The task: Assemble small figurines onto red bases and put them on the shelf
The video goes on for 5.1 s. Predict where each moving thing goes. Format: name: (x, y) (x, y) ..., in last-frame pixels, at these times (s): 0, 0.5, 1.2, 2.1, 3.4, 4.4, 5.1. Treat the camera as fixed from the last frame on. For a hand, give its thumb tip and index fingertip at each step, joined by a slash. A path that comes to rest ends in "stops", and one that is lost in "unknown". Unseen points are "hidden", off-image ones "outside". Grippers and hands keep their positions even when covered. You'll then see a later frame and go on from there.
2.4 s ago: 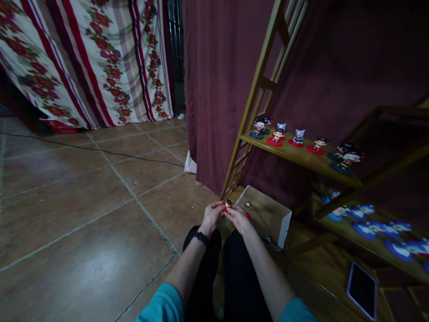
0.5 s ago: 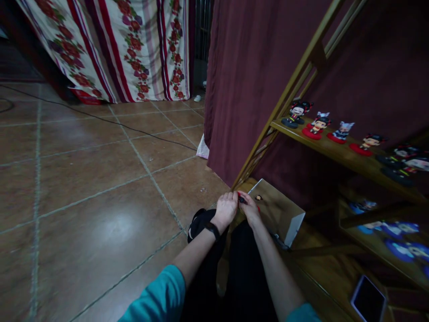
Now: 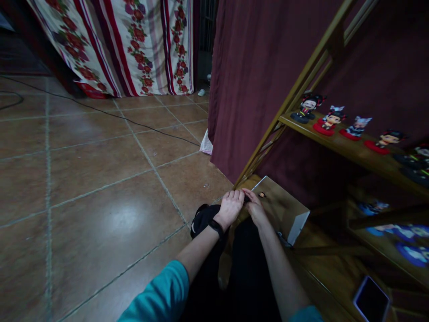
right hand: (246, 205)/(244, 190) (248, 207)/(245, 191) (249, 202)/(245, 191) (248, 198)/(247, 192) (245, 194)/(247, 194) stops

